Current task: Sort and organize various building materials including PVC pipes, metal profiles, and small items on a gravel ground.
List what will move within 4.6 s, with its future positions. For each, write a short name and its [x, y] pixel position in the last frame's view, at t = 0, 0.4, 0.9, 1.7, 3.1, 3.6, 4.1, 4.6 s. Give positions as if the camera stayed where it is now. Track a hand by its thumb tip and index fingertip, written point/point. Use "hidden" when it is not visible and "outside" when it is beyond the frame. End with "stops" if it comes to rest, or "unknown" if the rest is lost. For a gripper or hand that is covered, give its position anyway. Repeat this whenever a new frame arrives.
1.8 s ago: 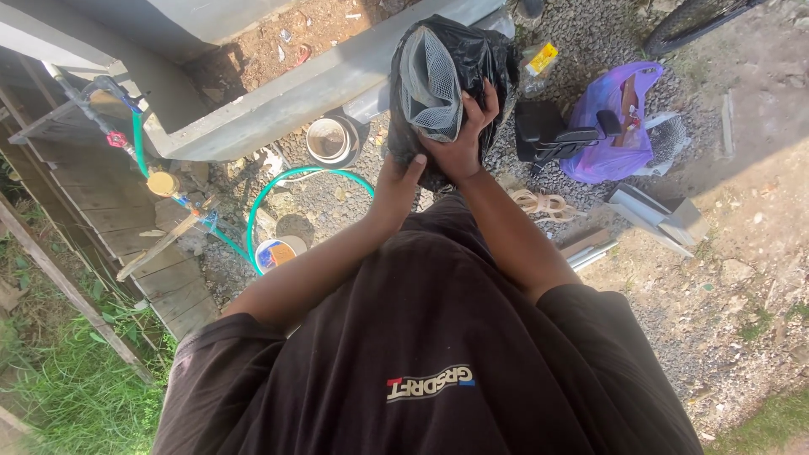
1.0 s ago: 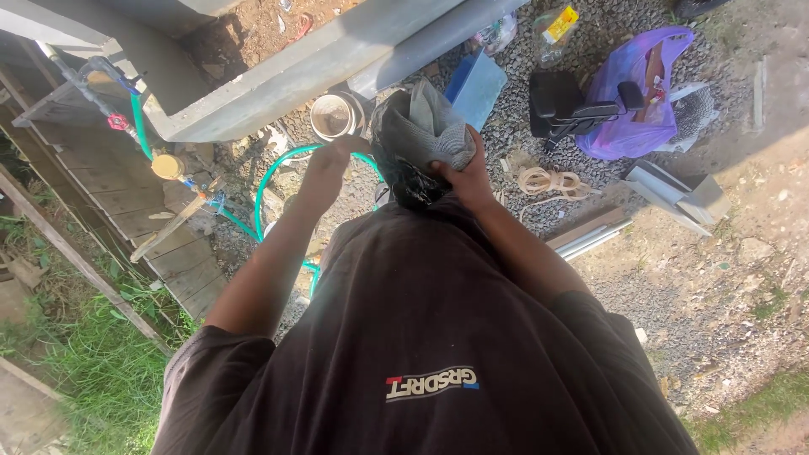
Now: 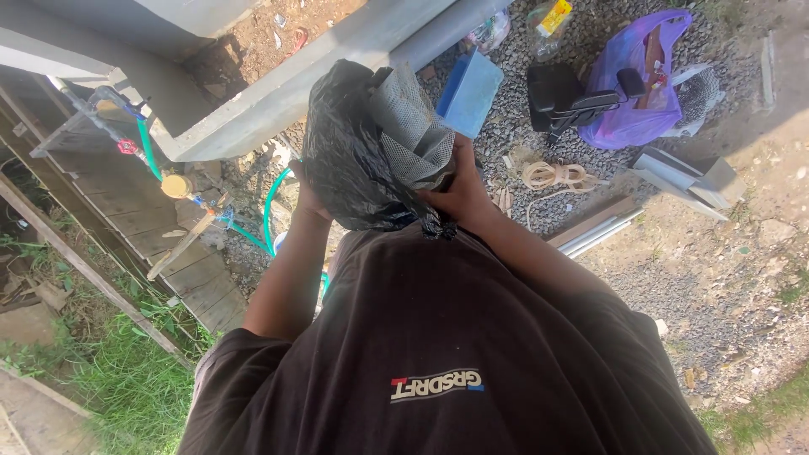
black plastic bag with gray mesh: [373, 145] [377, 182] [320, 215] [331, 272] [450, 180] [639, 269] [595, 249] [593, 156]
left hand: [290, 155]/[338, 132] [320, 154]/[328, 148] [274, 236]/[290, 208] [316, 298]/[319, 269] [382, 143]/[405, 166] [381, 183]/[374, 177] [410, 220]/[400, 218] [393, 207]/[376, 207]
right hand: [421, 189]/[442, 129] [418, 145]/[408, 117] [298, 113]/[277, 103] [339, 248]/[295, 234] [521, 197]/[523, 169] [626, 287]/[643, 274] [599, 254]/[594, 253] [589, 176]/[587, 176]

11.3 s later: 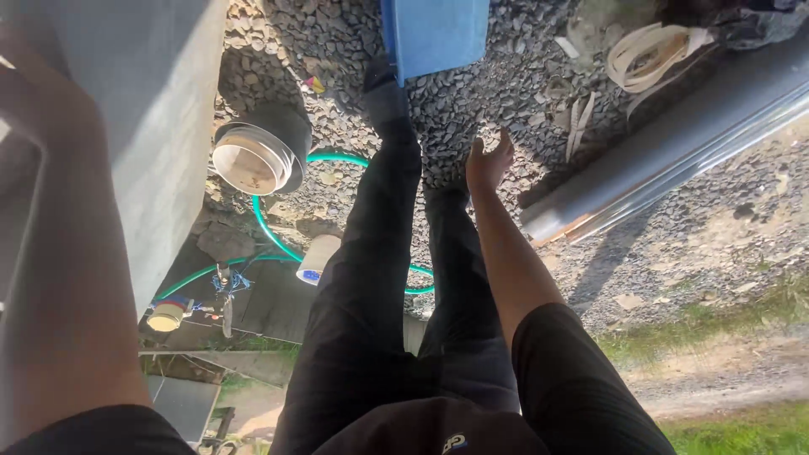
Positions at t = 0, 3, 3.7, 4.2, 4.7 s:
left hand: [12, 42]/outside [79, 101]/[46, 69] [108, 93]/[87, 76] [99, 84]/[84, 70] [104, 81]/[89, 66]
right hand: [477, 139]/[504, 127] outside outside outside outside

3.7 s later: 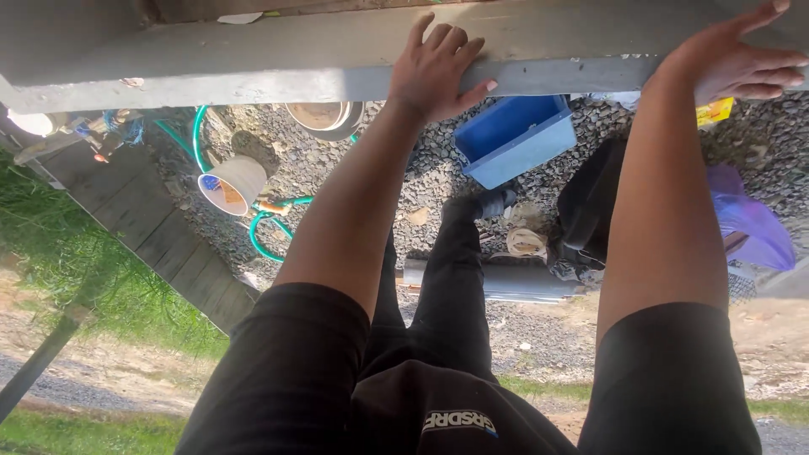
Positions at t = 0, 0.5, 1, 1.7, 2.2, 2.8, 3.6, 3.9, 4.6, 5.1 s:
left hand: [490, 81]/[476, 39] [495, 73]/[478, 33] [494, 70]/[480, 32] [492, 66]/[482, 32] [501, 66]/[484, 34] stops
right hand: [768, 13]/outside [781, 8]/outside [769, 4]/outside [746, 1]/[808, 47] [762, 8]/outside [763, 8]/outside [755, 5]/outside stops

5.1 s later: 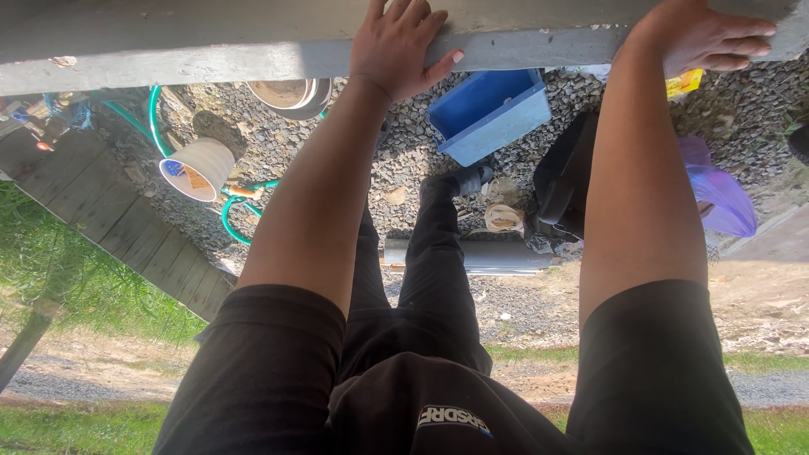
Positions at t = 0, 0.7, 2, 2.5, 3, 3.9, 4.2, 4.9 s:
left hand: [459, 50]/[437, 14] [456, 51]/[439, 16] [451, 46]/[427, 13] [453, 35]/[430, 10] [446, 42]/[420, 16] [444, 56]/[426, 22] [445, 53]/[435, 19] [458, 271]/[481, 226]

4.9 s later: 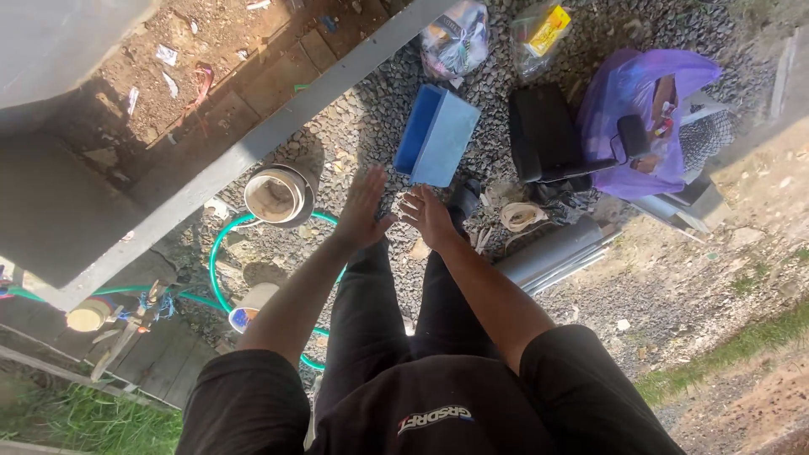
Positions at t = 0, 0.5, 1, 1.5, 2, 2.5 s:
left hand: [396, 216]/[383, 173] [360, 235]/[384, 224] [283, 329]/[276, 318] [273, 333]/[275, 333] [285, 289]/[280, 266] [534, 389]/[503, 353]
right hand: [425, 187]/[411, 188] [410, 275]/[399, 229] [576, 281]/[584, 269] [555, 324]/[557, 310] [520, 409]/[520, 396] outside

